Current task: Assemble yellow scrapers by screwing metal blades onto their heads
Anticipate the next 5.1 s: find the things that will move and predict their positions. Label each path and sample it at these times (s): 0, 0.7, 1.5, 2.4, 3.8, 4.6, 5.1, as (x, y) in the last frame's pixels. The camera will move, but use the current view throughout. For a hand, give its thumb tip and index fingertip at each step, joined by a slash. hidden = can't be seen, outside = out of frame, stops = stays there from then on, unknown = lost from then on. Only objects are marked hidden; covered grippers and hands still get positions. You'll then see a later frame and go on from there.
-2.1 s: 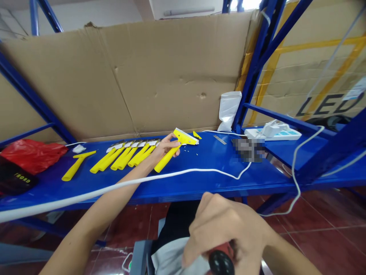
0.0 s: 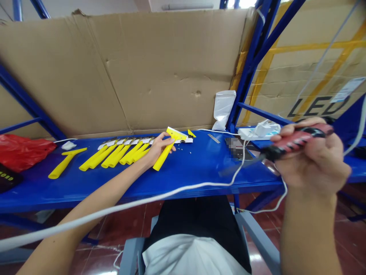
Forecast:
red and black screwdriver: (292, 143) (224, 142) (220, 145) (214, 149) (207, 144) stops
left hand: (176, 140)/(171, 136) (181, 144)/(175, 139) (181, 144)/(175, 140) (182, 144)/(177, 140) (178, 146)/(173, 142) stops
right hand: (298, 140)/(298, 128) (214, 147)/(233, 143) (212, 150)/(228, 144) (207, 157)/(218, 150) (205, 148)/(209, 139) stops

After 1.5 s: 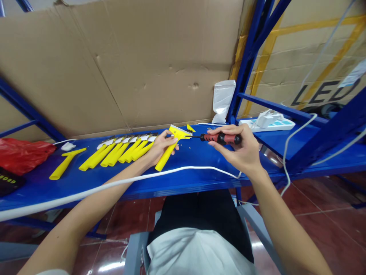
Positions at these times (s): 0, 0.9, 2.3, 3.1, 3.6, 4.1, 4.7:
red and black screwdriver: (218, 138) (212, 144) (206, 138) stops
right hand: (210, 144)/(226, 138) (205, 152)/(216, 144) (204, 142)/(207, 133) (203, 143)/(208, 131) (203, 144)/(207, 133) (202, 145)/(208, 132) (203, 144)/(206, 133)

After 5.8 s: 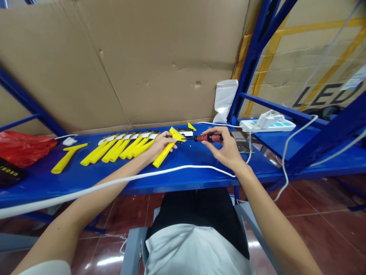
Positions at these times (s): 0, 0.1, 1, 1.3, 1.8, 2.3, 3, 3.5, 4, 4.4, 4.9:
red and black screwdriver: (206, 137) (207, 138) (206, 138) (206, 138) (206, 137) (206, 137) (206, 138) (206, 138) (206, 138) (207, 137) (224, 130)
right hand: (204, 141)/(208, 132) (204, 140)/(209, 132) (203, 142)/(207, 133) (204, 142)/(207, 131) (203, 141)/(208, 131) (203, 141)/(210, 129) (204, 142)/(207, 131) (204, 141)/(206, 133) (203, 140)/(207, 135) (203, 140)/(208, 134) (222, 129)/(237, 120)

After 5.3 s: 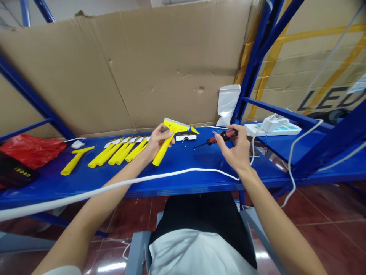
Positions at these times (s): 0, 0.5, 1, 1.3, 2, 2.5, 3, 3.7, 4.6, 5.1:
yellow scraper with metal blade: (168, 141) (169, 140) (170, 143) (171, 144) (178, 156) stops
red and black screwdriver: (220, 137) (219, 138) (226, 134) (237, 132) (230, 134) (221, 137) (220, 138) (220, 138) (220, 138) (218, 140)
left hand: (174, 133)/(167, 129) (175, 134)/(169, 130) (178, 136)/(171, 132) (178, 136)/(173, 133) (187, 152)/(189, 149) (188, 153)/(189, 150) stops
right hand: (217, 136)/(227, 128) (214, 137)/(223, 130) (223, 132)/(234, 127) (237, 128)/(252, 125) (227, 135)/(243, 127) (215, 140)/(229, 129) (214, 141)/(228, 130) (215, 139)/(229, 130) (216, 139)/(228, 131) (212, 143)/(225, 132)

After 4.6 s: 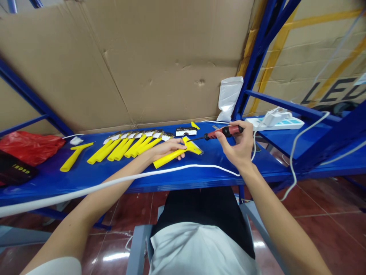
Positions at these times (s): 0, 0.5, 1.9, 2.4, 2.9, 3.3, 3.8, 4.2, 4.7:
yellow scraper with metal blade: (178, 153) (178, 153) (192, 148) stops
red and black screwdriver: (221, 133) (219, 135) (231, 132) stops
left hand: (189, 149)/(187, 145) (190, 148)/(187, 147) (204, 143)/(198, 139) stops
right hand: (216, 133)/(230, 125) (213, 138)/(226, 126) (226, 137)/(226, 123) (223, 135)/(229, 124) (226, 140)/(228, 125) (224, 136)/(234, 119) (222, 134)/(233, 123) (226, 140)/(226, 127) (223, 138)/(232, 124)

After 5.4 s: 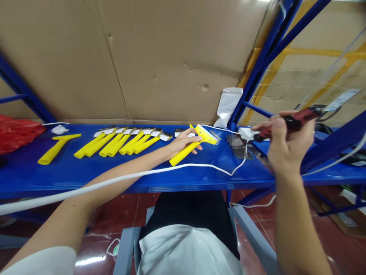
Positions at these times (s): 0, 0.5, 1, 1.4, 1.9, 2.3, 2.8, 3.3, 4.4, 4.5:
yellow scraper with metal blade: (193, 145) (190, 132) (190, 136) (193, 141) (195, 158) (196, 160) stops
red and black screwdriver: (283, 125) (243, 144) (247, 136) (251, 136) (276, 136) (269, 140) (273, 141) (247, 147) (268, 144) (273, 144)
left hand: (204, 138)/(198, 134) (199, 125)/(197, 116) (200, 131)/(198, 120) (204, 136)/(198, 128) (208, 153)/(204, 150) (209, 157)/(207, 153) (209, 157)/(206, 153) stops
right hand: (270, 121)/(280, 119) (238, 149)/(241, 147) (242, 142)/(244, 138) (245, 142)/(252, 140) (259, 134)/(276, 135) (261, 149)/(280, 134) (257, 139)/(260, 131) (240, 150)/(244, 146) (252, 140)/(267, 133) (256, 144)/(280, 132)

